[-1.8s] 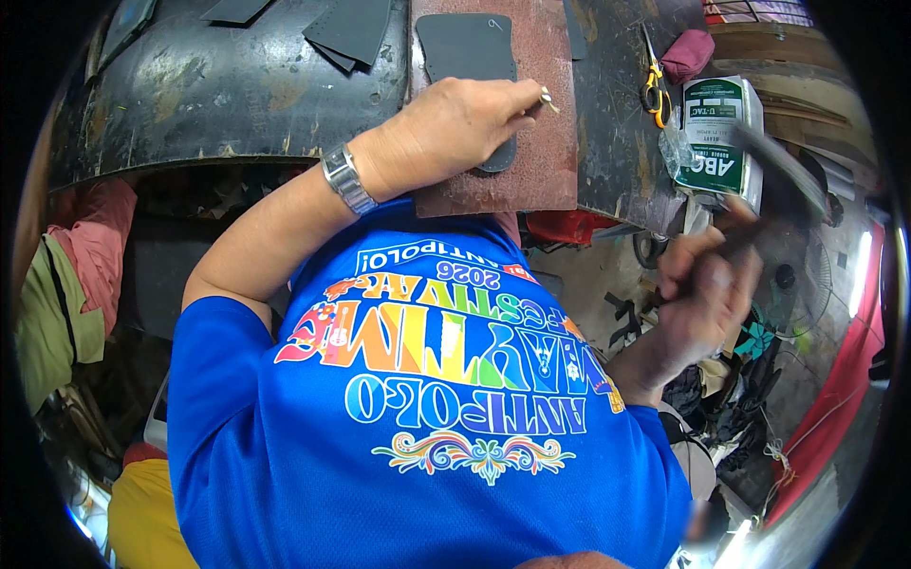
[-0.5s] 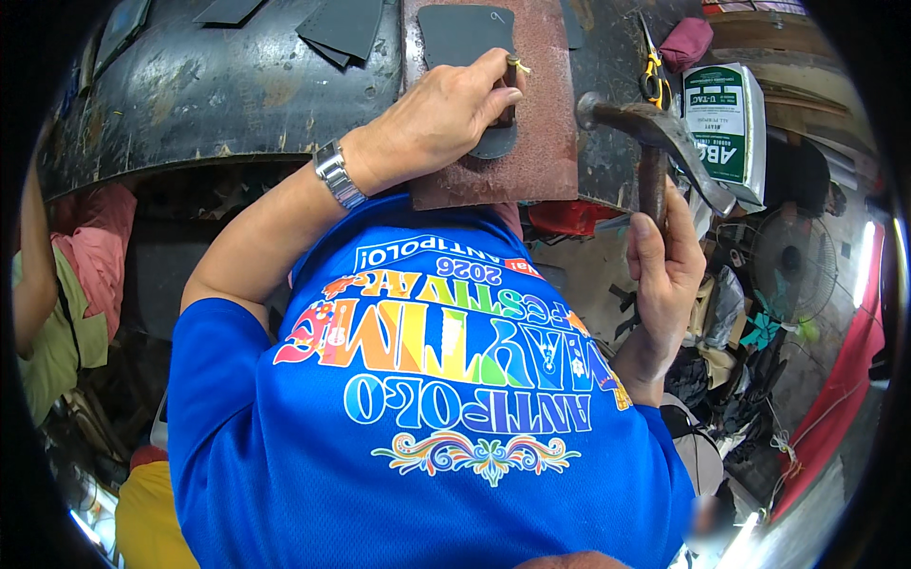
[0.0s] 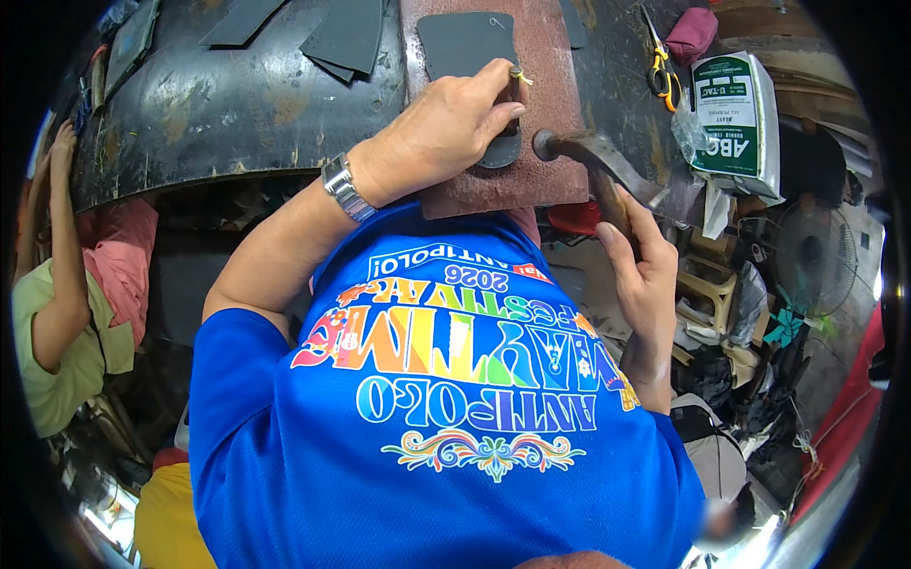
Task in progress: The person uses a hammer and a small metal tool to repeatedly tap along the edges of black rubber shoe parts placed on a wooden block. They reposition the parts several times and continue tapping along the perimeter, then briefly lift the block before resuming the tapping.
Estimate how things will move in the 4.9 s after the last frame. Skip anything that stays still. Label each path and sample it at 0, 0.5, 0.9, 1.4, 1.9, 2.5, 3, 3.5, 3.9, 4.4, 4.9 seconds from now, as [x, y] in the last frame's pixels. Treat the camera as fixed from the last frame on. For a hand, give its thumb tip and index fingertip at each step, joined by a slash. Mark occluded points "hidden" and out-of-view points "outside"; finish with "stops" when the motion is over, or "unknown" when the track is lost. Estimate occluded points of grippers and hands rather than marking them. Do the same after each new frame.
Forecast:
wooden-handled hammer: [605, 188] [632, 183] [774, 289] [614, 134] [631, 136] [622, 144] [643, 176] [561, 74] [593, 43] [584, 149] [653, 121]
small metal punch: [514, 94] [511, 101] [555, 129] [519, 22] [507, 97] [524, 107] [516, 94] [456, 86] [446, 53] [505, 40] [536, 53]
black shoe part with teal underside: [467, 68] [466, 69] [471, 71] [482, 105] [463, 62] [465, 68] [465, 69] [466, 65] [435, 51] [417, 48] [415, 46]
left hand: [514, 107]/[512, 94] [514, 114]/[514, 101] [524, 141]/[536, 125] [514, 31]/[516, 22] [512, 112]/[510, 98] [515, 132]/[519, 110] [518, 115]/[518, 100] [461, 88]/[464, 80] [453, 57]/[459, 51] [509, 48]/[508, 42] [526, 70]/[527, 55]
right hand: [595, 228]/[601, 192] [621, 225]/[632, 183] [719, 287]/[738, 215] [611, 182]/[619, 147] [621, 181]/[634, 141] [618, 188]/[625, 149] [637, 220]/[649, 166] [563, 90]/[539, 77] [582, 74]/[575, 52] [578, 180]/[584, 154] [638, 168]/[646, 128]

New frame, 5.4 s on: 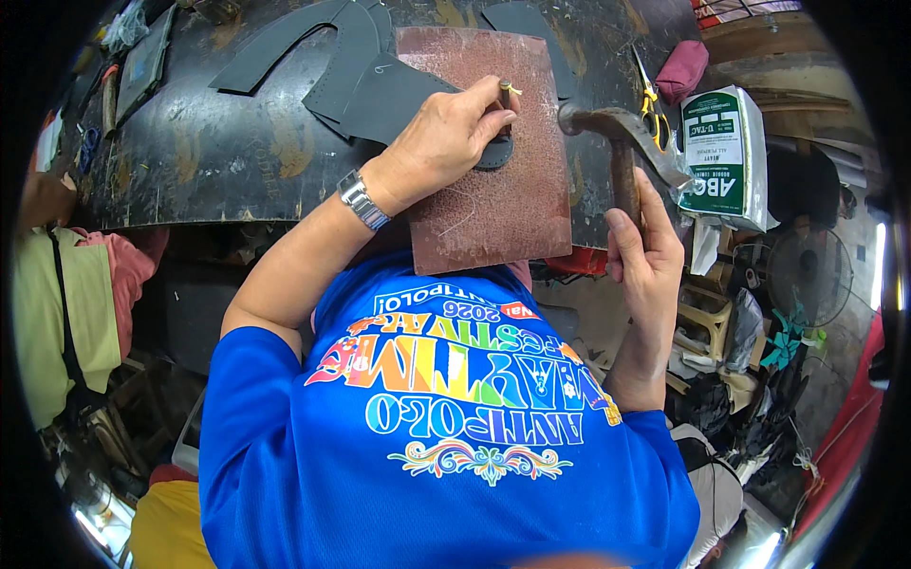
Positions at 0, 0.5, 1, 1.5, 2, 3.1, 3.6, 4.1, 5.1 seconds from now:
wooden-handled hammer: [623, 168] [638, 161] [634, 163] [755, 246] [634, 176] [618, 183] [786, 304] [612, 176] hidden
small metal punch: [505, 105] [522, 112] [506, 107] [537, 127] [510, 114] [507, 118] [532, 138] [463, 99] [341, 131]
black shoe part with teal underside: [413, 105] [411, 107] [410, 106] [411, 107] [409, 107] [406, 106] [409, 109] [404, 103] [518, 169]
left hand: [508, 115]/[506, 104] [513, 131]/[515, 116] [508, 116]/[504, 108] [522, 141]/[522, 127] [510, 131]/[505, 119] [509, 134]/[501, 123] [517, 157]/[516, 142] [460, 97]/[473, 98] [345, 135]/[351, 122]
right hand: [608, 215]/[622, 170] [632, 224]/[646, 172] [615, 216]/[630, 171] [694, 258]/[719, 187] [619, 230]/[630, 186] [604, 231]/[620, 182] [729, 279]/[740, 190] [603, 203]/[621, 176] [587, 181]/[575, 155]

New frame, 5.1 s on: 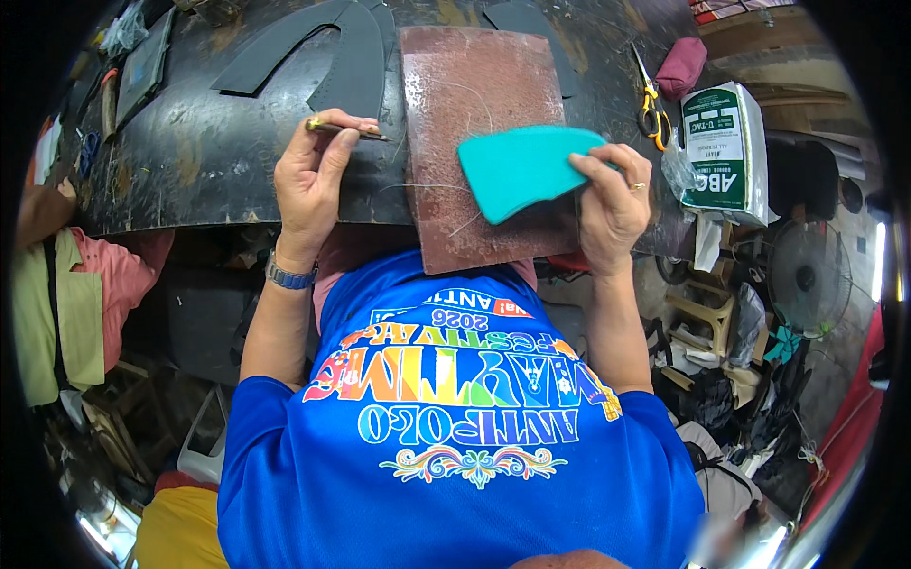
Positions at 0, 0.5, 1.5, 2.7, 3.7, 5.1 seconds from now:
small metal punch: [347, 131] [377, 157] [390, 230] [379, 221] [368, 220] [368, 224]
black shoe part with teal underside: [524, 168] [621, 84] [612, 88] stops
reddish-brown rectangular board: [487, 147] [487, 147] [486, 146] [662, 189] [643, 199] [483, 152]
left hand: [352, 135]/[358, 122] [373, 158]/[380, 148] [380, 222]/[394, 218] [367, 216]/[380, 211] [358, 219]/[368, 206] [363, 227]/[365, 210]
right hand: [592, 178]/[581, 153] [582, 130]/[594, 96] [477, 18]/[489, 26] [724, 34]/[698, 49] [694, 49]/[674, 66] [526, 37]/[550, 10]

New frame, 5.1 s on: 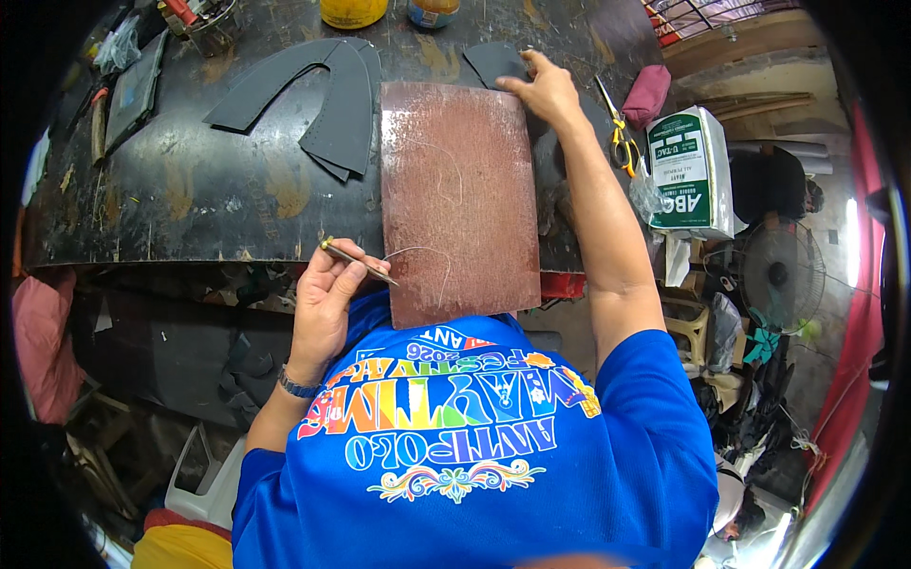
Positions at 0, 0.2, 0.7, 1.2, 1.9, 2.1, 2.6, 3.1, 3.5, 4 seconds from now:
wooden-handled hammer: hidden hidden [570, 208] [570, 208] [543, 208] [527, 207] [533, 196] [558, 148] [550, 159] [554, 170]
small metal punch: [359, 263] [361, 257] [374, 241] [404, 141] [407, 132] [408, 135] [425, 143] [418, 132] [422, 145] [418, 141]
black shoe part: [501, 65] [499, 66] [587, 40] [467, 179] stops
left hand: [354, 266]/[356, 249] [356, 259]/[359, 244] [366, 241]/[370, 229] [407, 149]/[413, 141] [413, 140]/[416, 139] [413, 142]/[417, 141] [427, 161]/[429, 146] [422, 143]/[425, 137] [426, 159]/[427, 147] [426, 152]/[426, 147]
right hand: [501, 76]/[523, 48] [498, 88]/[526, 53] [578, 29]/[587, 18] [562, 206]/[575, 167] [537, 228]/[537, 199] [521, 226]/[518, 199] [533, 212]/[526, 191] [549, 178]/[543, 140] [550, 183]/[546, 142] [548, 202]/[540, 159]

